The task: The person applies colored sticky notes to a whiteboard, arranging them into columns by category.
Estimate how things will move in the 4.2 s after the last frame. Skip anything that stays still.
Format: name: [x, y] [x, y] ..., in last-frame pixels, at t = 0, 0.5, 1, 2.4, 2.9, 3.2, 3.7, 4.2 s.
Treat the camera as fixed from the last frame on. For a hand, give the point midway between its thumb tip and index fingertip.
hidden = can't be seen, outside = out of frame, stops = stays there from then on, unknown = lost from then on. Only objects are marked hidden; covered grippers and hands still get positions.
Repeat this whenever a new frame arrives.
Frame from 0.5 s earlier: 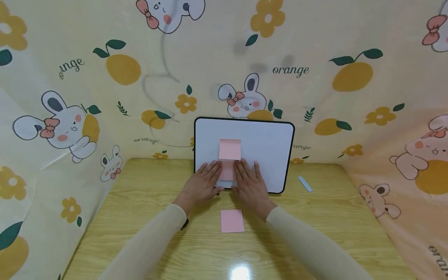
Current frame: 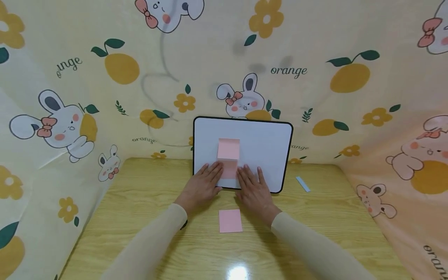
pink square sticky note pad: [230, 221] [230, 221] [230, 221] [230, 221] [232, 220] [231, 220] [221, 217] [209, 211]
left hand: [226, 178] [224, 180] [229, 181] [233, 214] [240, 232] [243, 236] [230, 230] [218, 222]
right hand: [241, 182] [234, 176] [239, 187] [258, 194] [284, 193] [294, 192] [308, 192] [305, 193]

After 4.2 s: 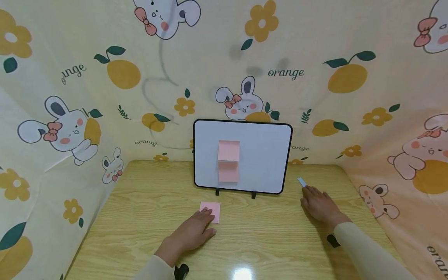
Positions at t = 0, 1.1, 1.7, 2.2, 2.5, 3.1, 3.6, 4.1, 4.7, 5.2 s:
narrow blue sticky note pad: [302, 183] [284, 202] [260, 208] [251, 210] [251, 210] [248, 211] [250, 217] stops
left hand: [219, 223] [219, 222] [222, 223] [223, 223] [223, 222] [233, 219] [249, 221] [252, 221] unknown
right hand: [306, 193] [286, 212] [262, 220] [249, 223] [249, 222] [250, 222] [261, 222] [257, 222] stops

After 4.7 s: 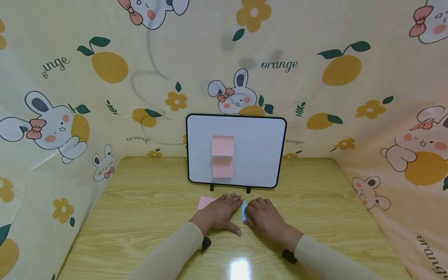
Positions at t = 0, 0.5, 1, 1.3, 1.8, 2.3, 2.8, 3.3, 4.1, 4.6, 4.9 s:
narrow blue sticky note: hidden hidden [244, 208] [244, 207] [244, 207] [244, 207] [243, 207] [243, 208] [244, 200] [253, 182] [256, 166]
right hand: [250, 216] [250, 216] [251, 213] [252, 211] [252, 211] [252, 211] [251, 210] [251, 208] [253, 195] [258, 182] [265, 165]

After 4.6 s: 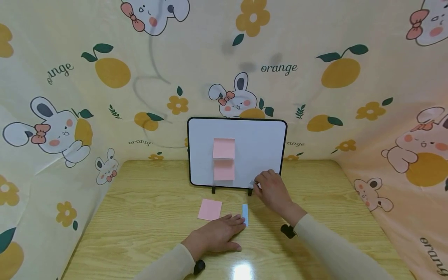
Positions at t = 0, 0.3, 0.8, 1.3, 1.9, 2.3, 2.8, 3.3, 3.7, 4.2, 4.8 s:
narrow blue sticky note: [254, 184] [257, 168] [256, 146] stops
right hand: [259, 184] [266, 167] [265, 150] [264, 150] [259, 156] [258, 162] [258, 163] [257, 164] [257, 166] [257, 168] [258, 170]

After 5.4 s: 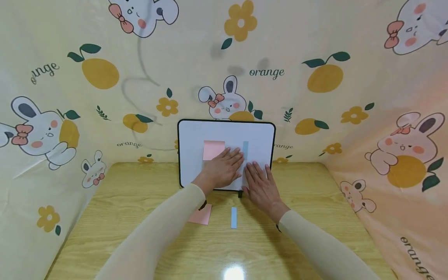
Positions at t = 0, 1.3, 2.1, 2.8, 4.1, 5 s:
left hand: [246, 166] [231, 209] [236, 222] unknown
right hand: [249, 177] [246, 204] [238, 222] [238, 224] [239, 221] [239, 217]

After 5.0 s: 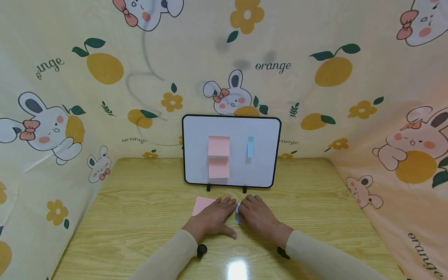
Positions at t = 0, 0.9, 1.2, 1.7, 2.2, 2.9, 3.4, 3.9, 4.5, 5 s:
narrow blue sticky note: [237, 209] [238, 209] [238, 208] [238, 208] [239, 208] [242, 198] [249, 172] [251, 166] stops
right hand: [244, 213] [244, 212] [245, 213] [245, 212] [247, 200] [250, 190] [257, 174] [258, 167] [257, 167] [253, 174]

